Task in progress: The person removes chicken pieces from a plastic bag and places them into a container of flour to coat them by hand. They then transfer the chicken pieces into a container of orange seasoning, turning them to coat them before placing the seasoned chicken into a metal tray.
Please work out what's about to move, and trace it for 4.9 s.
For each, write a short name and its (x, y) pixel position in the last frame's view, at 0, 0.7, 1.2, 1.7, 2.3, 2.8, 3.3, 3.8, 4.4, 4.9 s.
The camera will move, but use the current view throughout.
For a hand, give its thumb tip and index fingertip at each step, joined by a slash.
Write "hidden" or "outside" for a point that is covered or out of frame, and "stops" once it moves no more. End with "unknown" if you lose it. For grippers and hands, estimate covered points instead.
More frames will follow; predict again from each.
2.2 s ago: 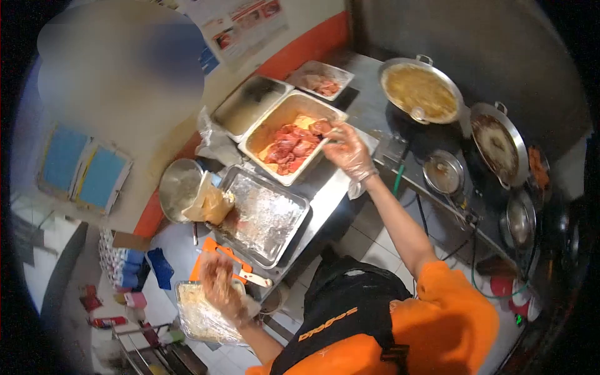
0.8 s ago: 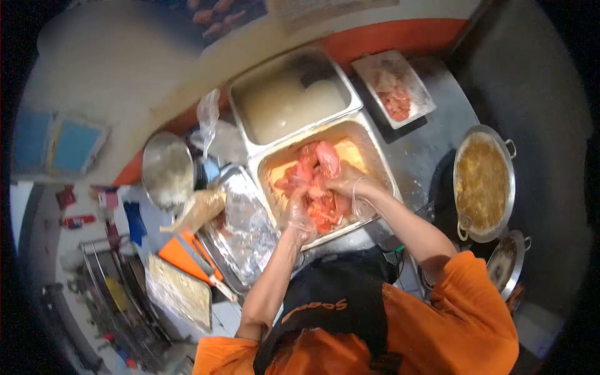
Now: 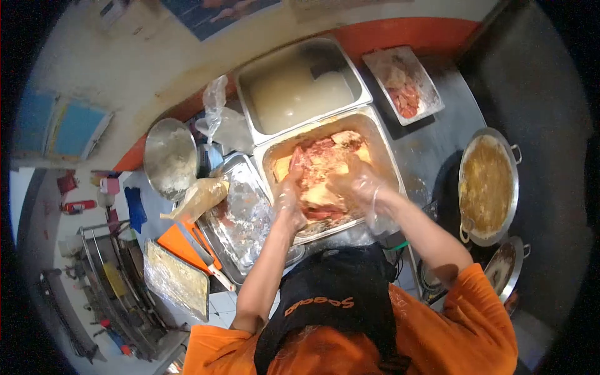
left hand: (301, 164)/(314, 168) (310, 155)/(314, 160) (295, 187)/(300, 185) (291, 154)/(316, 154) (295, 166)/(315, 165) (304, 176)/(316, 178) (287, 170)/(310, 176) (295, 173)/(320, 175) (294, 156)/(313, 159) (302, 161)/(310, 167)
right hand: (332, 178)/(351, 153) (331, 165)/(324, 155) (330, 151)/(340, 149) (311, 180)/(331, 152) (310, 174)/(326, 146) (338, 189)/(356, 182) (343, 174)/(354, 170) (331, 182)/(348, 171) (331, 186)/(338, 182) (324, 191)/(338, 186)

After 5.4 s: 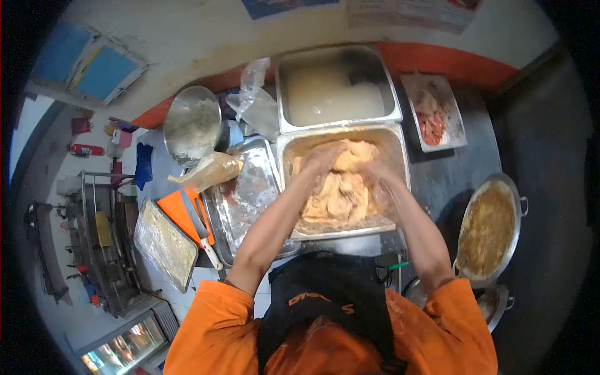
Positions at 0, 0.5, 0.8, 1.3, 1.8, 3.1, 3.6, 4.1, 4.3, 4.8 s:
left hand: (343, 144)/(340, 148) (307, 187)/(319, 185) (313, 182)/(325, 184) (312, 178)/(322, 180) (312, 167)/(329, 171) (335, 161)/(333, 166) (302, 142)/(340, 145) (320, 172)/(317, 143) (325, 156)/(318, 148) (323, 184)/(323, 177)
right hand: (349, 167)/(355, 158) (360, 177)/(373, 175) (341, 185)/(349, 191) (355, 188)/(373, 195) (360, 187)/(365, 182) (333, 189)/(346, 194) (323, 222)/(332, 195) (330, 224)/(338, 210) (352, 177)/(373, 156) (360, 191)/(369, 170)

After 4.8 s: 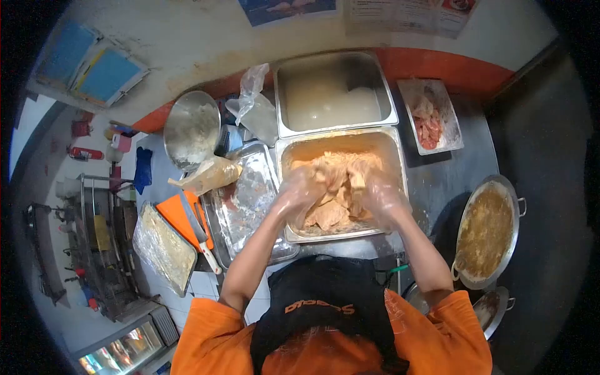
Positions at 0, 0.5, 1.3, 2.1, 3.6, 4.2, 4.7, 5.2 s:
bunch of raw chicken pieces: (339, 180) (347, 197) (315, 192) (312, 186) (316, 190) (314, 182) (296, 120) (316, 110)
left hand: (321, 187)/(321, 180) (323, 215)/(328, 201) (304, 196)/(312, 180) (287, 191)/(307, 178) (302, 194)/(314, 175) (313, 181)/(320, 164) (303, 124)/(300, 108) (323, 112)/(319, 103)
right hand: (357, 194)/(366, 173) (386, 181)/(387, 166) (320, 193)/(322, 177) (329, 195)/(335, 161) (336, 196)/(343, 165) (319, 199)/(327, 160) (367, 190)/(368, 170) (378, 206)/(378, 191)

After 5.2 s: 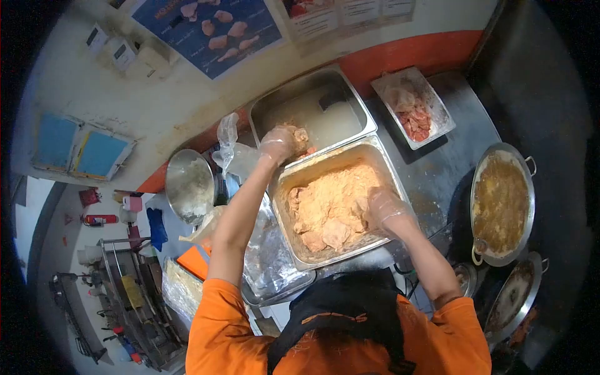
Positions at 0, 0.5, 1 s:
right hand: (378, 217)/(374, 202) (369, 215)/(367, 189) (352, 233)/(342, 188)

